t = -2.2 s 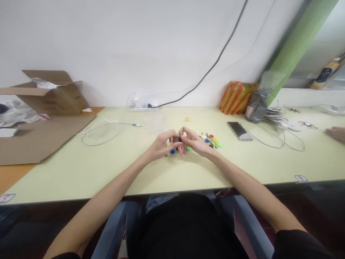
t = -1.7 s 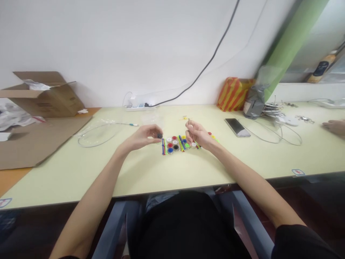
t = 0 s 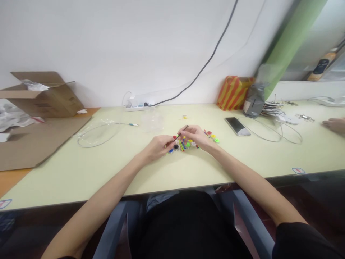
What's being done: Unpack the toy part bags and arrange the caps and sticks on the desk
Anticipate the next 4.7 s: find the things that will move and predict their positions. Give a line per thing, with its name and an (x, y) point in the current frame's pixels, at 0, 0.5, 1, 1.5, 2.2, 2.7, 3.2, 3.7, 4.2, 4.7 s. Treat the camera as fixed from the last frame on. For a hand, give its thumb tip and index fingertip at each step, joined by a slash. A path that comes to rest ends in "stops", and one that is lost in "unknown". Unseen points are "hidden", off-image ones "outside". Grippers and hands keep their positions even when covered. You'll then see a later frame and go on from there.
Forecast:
black plastic stick: (180, 135) (168, 137) (165, 136) (164, 137) (163, 141) (163, 144) (167, 146) stops
yellow round cap: (184, 117) (184, 117) (184, 117) (184, 117) (184, 117) (184, 117) (184, 117) (178, 123) (170, 131) (174, 135)
yellow plastic stick: (184, 119) (184, 119) (184, 119) (184, 119) (184, 119) (184, 119) (184, 119) (178, 125) (171, 132) (175, 134)
left hand: (176, 143)/(172, 149) (166, 136)/(169, 136) (164, 129)/(164, 132) (167, 132)/(162, 140) (166, 133)/(162, 136) (166, 137)/(163, 138) (161, 134)/(160, 135) (159, 133)/(161, 133) (170, 135)/(170, 133) (172, 138)/(172, 136)
right hand: (181, 132)/(179, 135) (178, 139)/(172, 143) (173, 146)/(165, 144) (172, 150)/(163, 147) (182, 133)/(178, 134) (184, 132)/(180, 134) (188, 125)/(182, 124) (186, 120)/(183, 121) (173, 139)/(168, 134) (173, 133)/(174, 135)

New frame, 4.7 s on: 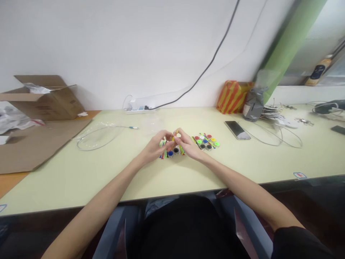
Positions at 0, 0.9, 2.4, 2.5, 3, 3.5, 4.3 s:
yellow round cap: (174, 138) (166, 137) (153, 155) (155, 155) (159, 154) stops
yellow plastic stick: (176, 137) (178, 137) (178, 137) (178, 137) (175, 138) (166, 147) (163, 151)
left hand: (173, 142)/(173, 140) (168, 142)/(168, 137) (154, 161)/(149, 158) (156, 160)/(150, 159) (159, 152)/(152, 155) (160, 135)/(154, 142) (160, 136)/(154, 143)
right hand: (174, 137)/(175, 139) (177, 133)/(179, 137) (175, 135)/(178, 139) (175, 135)/(178, 139) (174, 136)/(174, 138) (165, 135)/(166, 142) (193, 128)/(192, 128)

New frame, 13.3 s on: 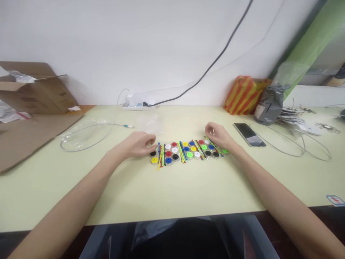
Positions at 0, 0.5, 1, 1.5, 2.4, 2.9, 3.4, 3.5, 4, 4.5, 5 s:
green plastic stick: (163, 153) (163, 153) hidden hidden (164, 151) (165, 146) (172, 138) (172, 137) (173, 135) hidden hidden
white plastic stick: hidden hidden hidden hidden hidden hidden hidden hidden (169, 142) (165, 145) (158, 152)
right hand: (207, 134)/(206, 133) (180, 136)/(178, 138) (162, 145)/(161, 147) (162, 145)/(161, 145) (165, 144)/(163, 142) (166, 140)/(165, 136) (173, 135)/(171, 135) (173, 136)/(171, 136) (172, 134)/(170, 135) (171, 137)/(170, 140) (162, 143)/(161, 149)

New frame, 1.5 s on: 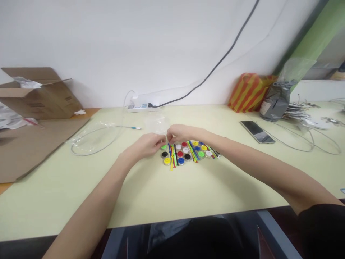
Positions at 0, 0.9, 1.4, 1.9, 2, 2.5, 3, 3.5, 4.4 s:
green plastic stick: hidden (173, 151) (174, 146) (179, 137) (180, 137) (181, 134) hidden hidden (180, 133)
white plastic stick: hidden hidden hidden hidden hidden (177, 141) (174, 145) (170, 152) (174, 152)
right hand: (172, 144)/(170, 145) (174, 144)/(172, 142) (175, 139)/(173, 136) (182, 134)/(179, 134) (181, 135)/(179, 136) (180, 133)/(178, 135) (179, 136)/(178, 139) (173, 143)/(172, 148) (183, 131)/(180, 132)

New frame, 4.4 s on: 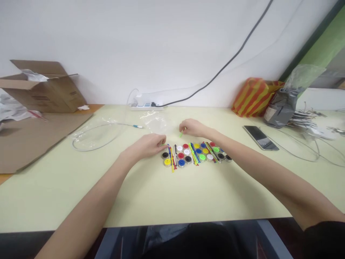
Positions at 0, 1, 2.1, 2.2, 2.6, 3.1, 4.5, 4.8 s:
green round cap: hidden (190, 136) (191, 137) (191, 137) (191, 137) (191, 137) (188, 130) (187, 129)
green plastic stick: (181, 134) (208, 128) (195, 130) (195, 131) (194, 135) (193, 136) (188, 128) (186, 129)
left hand: (168, 146)/(161, 147) (194, 135)/(190, 134) (185, 130)/(187, 130) (185, 131)/(187, 132) (184, 134)/(186, 137) (185, 135)/(185, 140) (174, 131)/(180, 132) (167, 131)/(173, 134)
right hand: (184, 133)/(181, 133) (204, 123)/(205, 122) (199, 131)/(199, 128) (199, 132)/(200, 129) (198, 135)/(199, 133) (199, 138)/(199, 133) (194, 128)/(194, 127) (194, 126)/(193, 125)

